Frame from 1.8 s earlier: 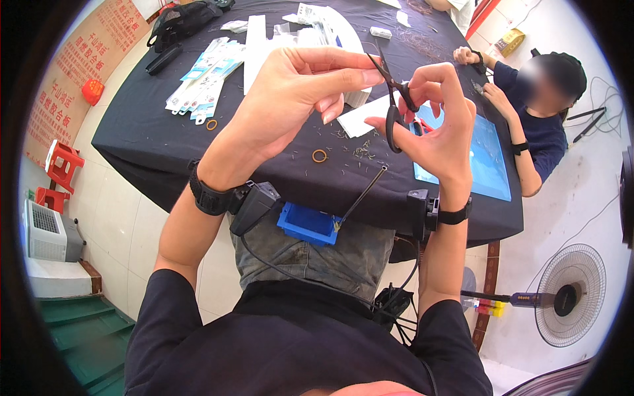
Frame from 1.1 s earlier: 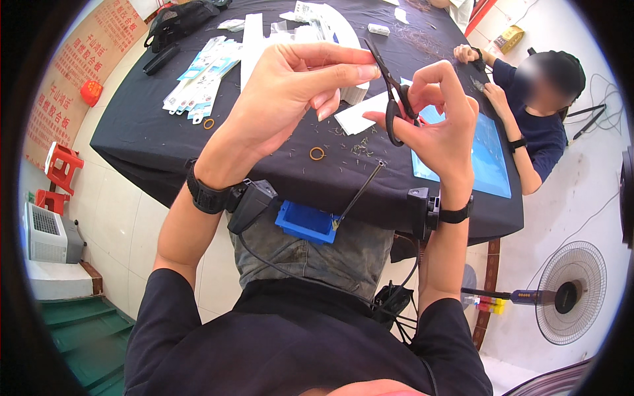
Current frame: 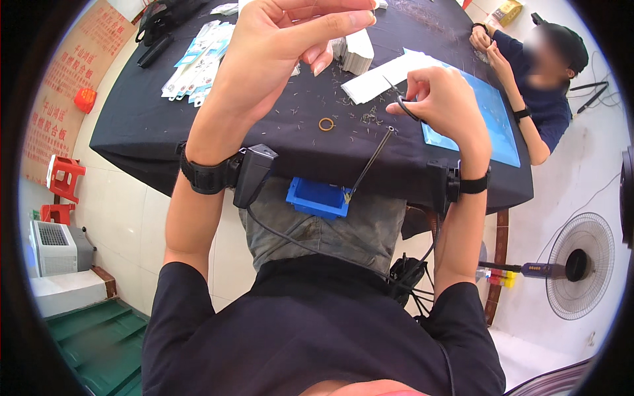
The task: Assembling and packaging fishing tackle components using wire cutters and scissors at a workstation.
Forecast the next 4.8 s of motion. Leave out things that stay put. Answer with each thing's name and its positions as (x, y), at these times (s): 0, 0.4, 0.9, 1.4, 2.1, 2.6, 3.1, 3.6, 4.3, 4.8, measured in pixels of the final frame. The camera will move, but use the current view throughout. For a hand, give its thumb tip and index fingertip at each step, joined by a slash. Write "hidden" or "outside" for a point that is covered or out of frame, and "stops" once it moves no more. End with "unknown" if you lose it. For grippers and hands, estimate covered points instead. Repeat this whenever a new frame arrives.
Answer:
fishing line with hooks: (375, 10) (393, 61) (351, 94) (363, 105) (406, 80) (413, 58) (414, 61) (416, 59) (409, 57) (413, 62)
left hand: (349, 26)/(361, 6) (374, 69)/(382, 58) (320, 112)/(367, 88) (335, 137)/(356, 122) (380, 88)/(385, 63) (389, 59)/(376, 27) (396, 66)/(373, 37) (400, 57)/(399, 45) (396, 52)/(393, 49) (400, 65)/(396, 61)
right hand: (394, 107)/(424, 101) (399, 113)/(406, 111) (422, 61)/(403, 40) (391, 87)/(386, 65) (418, 68)/(412, 63) (425, 62)/(427, 51) (424, 67)/(435, 47) (418, 71)/(432, 55) (411, 73)/(424, 61) (409, 80)/(429, 69)

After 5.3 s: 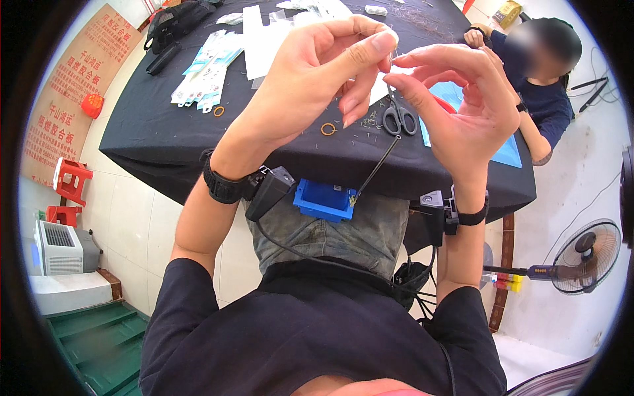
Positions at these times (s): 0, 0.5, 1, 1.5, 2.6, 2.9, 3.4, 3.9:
fishing line with hooks: (393, 59) (396, 60) (404, 59) (407, 59) (397, 70) (399, 74) (396, 69) (402, 63)
left hand: (388, 39)/(397, 58) (395, 44)/(398, 64) (396, 45)/(395, 64) (398, 51)/(399, 59) (388, 54)/(392, 60) (390, 60)/(392, 62) stops
right hand: (395, 77)/(417, 52) (400, 66)/(409, 55) (410, 63)/(417, 58) (406, 72)/(416, 57) (402, 79)/(410, 57) (403, 80)/(411, 61) (400, 73)/(408, 61) (403, 69)/(410, 57)

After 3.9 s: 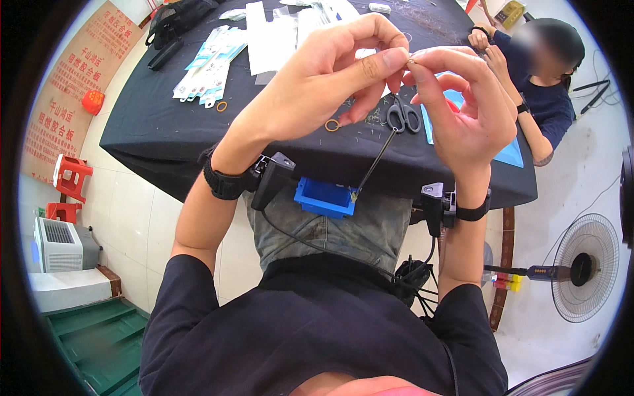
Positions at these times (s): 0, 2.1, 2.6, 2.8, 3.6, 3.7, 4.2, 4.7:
fishing line with hooks: (409, 60) (380, 139) (382, 140) (383, 146) (384, 155) (385, 156) (379, 162) (379, 168)
left hand: (401, 56)/(407, 60) (378, 146)/(371, 136) (375, 154)/(372, 145) (372, 156)/(371, 153) (371, 181)/(359, 188) (372, 180)/(361, 186) (367, 181)/(359, 184) (372, 180)/(356, 188)
right hand: (410, 66)/(418, 54) (382, 153)/(386, 123) (382, 151)/(382, 123) (383, 151)/(379, 129) (382, 154)/(378, 144) (383, 154)/(379, 144) (401, 111)/(397, 100) (371, 98)/(381, 102)

